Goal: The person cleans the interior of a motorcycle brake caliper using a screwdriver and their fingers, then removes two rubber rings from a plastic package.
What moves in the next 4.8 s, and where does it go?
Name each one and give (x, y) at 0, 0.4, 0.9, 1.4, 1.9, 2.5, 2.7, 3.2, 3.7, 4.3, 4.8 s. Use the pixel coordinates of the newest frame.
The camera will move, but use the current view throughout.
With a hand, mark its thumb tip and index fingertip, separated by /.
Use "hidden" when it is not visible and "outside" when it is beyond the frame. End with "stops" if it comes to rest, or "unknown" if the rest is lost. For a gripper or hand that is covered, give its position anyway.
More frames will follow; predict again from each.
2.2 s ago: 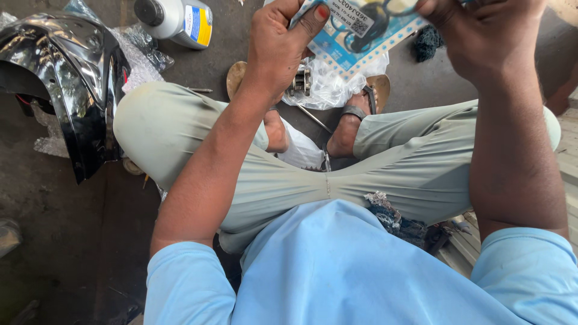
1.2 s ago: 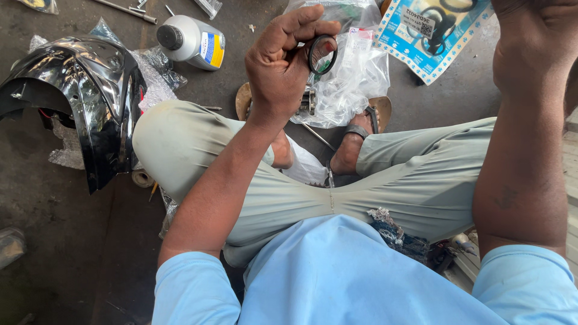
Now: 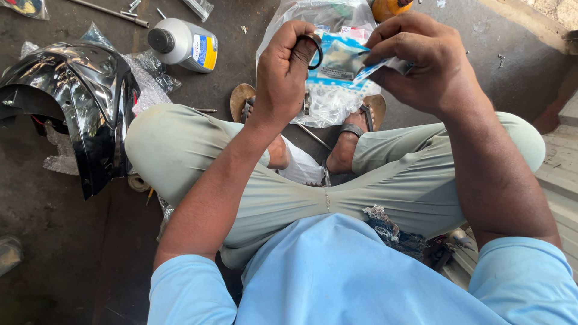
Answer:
blue and white plastic seal package: (345, 61) (343, 57) (342, 64) (337, 48) (343, 51) (334, 38) (332, 41) (336, 43) (330, 48) (290, 33) outside
black rubber ring: (309, 52) (313, 55) (310, 53) (293, 29) (307, 42) (295, 46) (284, 49) (280, 39) (285, 42) (255, 26) (261, 22)
dark frayed rag: (394, 232) (394, 232) (394, 232) (394, 232) (394, 232) (394, 232) (394, 232) (389, 243) (398, 248) hidden hidden
left hand: (315, 39)/(318, 34) (315, 42)/(315, 40) (311, 38)/(313, 35) (298, 17)/(305, 14) (305, 31)/(313, 18) (296, 33)/(303, 30) (288, 35)/(297, 32) (283, 27)/(293, 28) (282, 31)/(287, 39) (251, 7)/(259, 23) (256, 11)/outside
right hand: (365, 71)/(373, 56) (372, 79)/(363, 65) (369, 78)/(349, 70) (383, 27)/outside (378, 23)/outside outside/(493, 311) (416, 260)/(383, 233) (405, 258)/(402, 247) (420, 268)/(412, 251) unknown

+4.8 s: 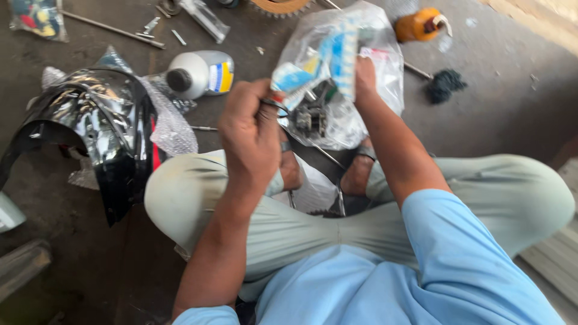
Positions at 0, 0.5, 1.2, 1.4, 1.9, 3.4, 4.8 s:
blue and white plastic seal package: (323, 63) (315, 95) (341, 123) (341, 123) (337, 132) (339, 131) (342, 137)
black rubber ring: (275, 108) (282, 105) (302, 123) (305, 123) (311, 128) (314, 127) (318, 126)
dark frayed rag: hidden (387, 44) (411, 131) (408, 133) (410, 138) (380, 138) (378, 151)
left hand: (270, 97)/(272, 86) (277, 92)/(279, 83) (300, 110)/(306, 99) (304, 112)/(310, 101) (308, 115)/(314, 105) (309, 114)/(315, 110) (314, 114)/(318, 110)
right hand: (337, 65)/(339, 60) (392, 25)/(397, 27) (407, 96)/(411, 93) (398, 101)/(405, 93) (385, 111)/(388, 100) (368, 119)/(376, 100) (358, 133)/(352, 97)

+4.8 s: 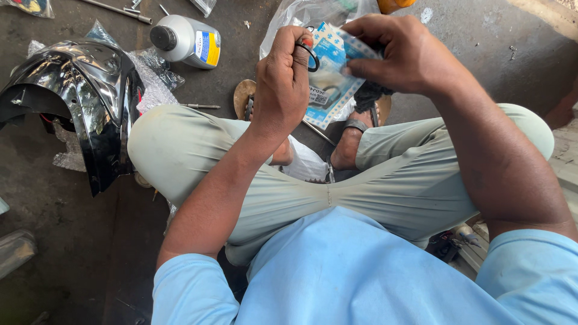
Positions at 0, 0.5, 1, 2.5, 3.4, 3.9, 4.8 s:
blue and white plastic seal package: (332, 74) (331, 78) (324, 66) (326, 58) (329, 56) (332, 61) (315, 58)
black rubber ring: (307, 58) (310, 60) (286, 42) (300, 45) (280, 37) (289, 60) hidden
dark frayed rag: (368, 94) (363, 101) (371, 86) (376, 85) (368, 83) (377, 78) (367, 85)
left hand: (303, 42)/(307, 40) (305, 44)/(310, 43) (283, 30)/(292, 26) (304, 36)/(303, 8) (282, 26)/(289, 1) (278, 42)/(291, 27) (321, 47)/(313, 53)
right hand: (348, 71)/(341, 35) (343, 79)/(336, 13) (344, 61)/(347, 38) (360, 43)/(353, 42) (344, 40)/(343, 42) (351, 46)/(354, 42) (346, 55)/(346, 27)

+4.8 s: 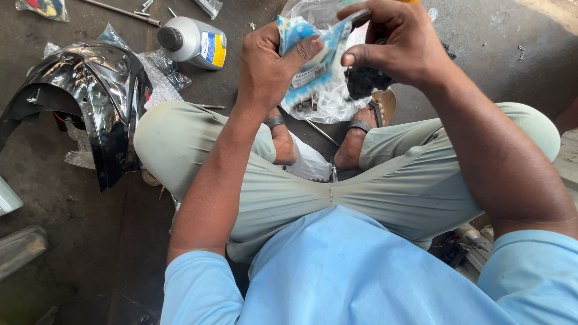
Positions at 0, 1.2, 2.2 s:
blue and white plastic seal package: (314, 56) (319, 0) outside
dark frayed rag: (366, 81) (380, 58) (340, 153)
left hand: (320, 44)/(312, 50) (285, 36)/(286, 14) outside
right hand: (344, 52)/(345, 25) outside (323, 112)/(310, 97)

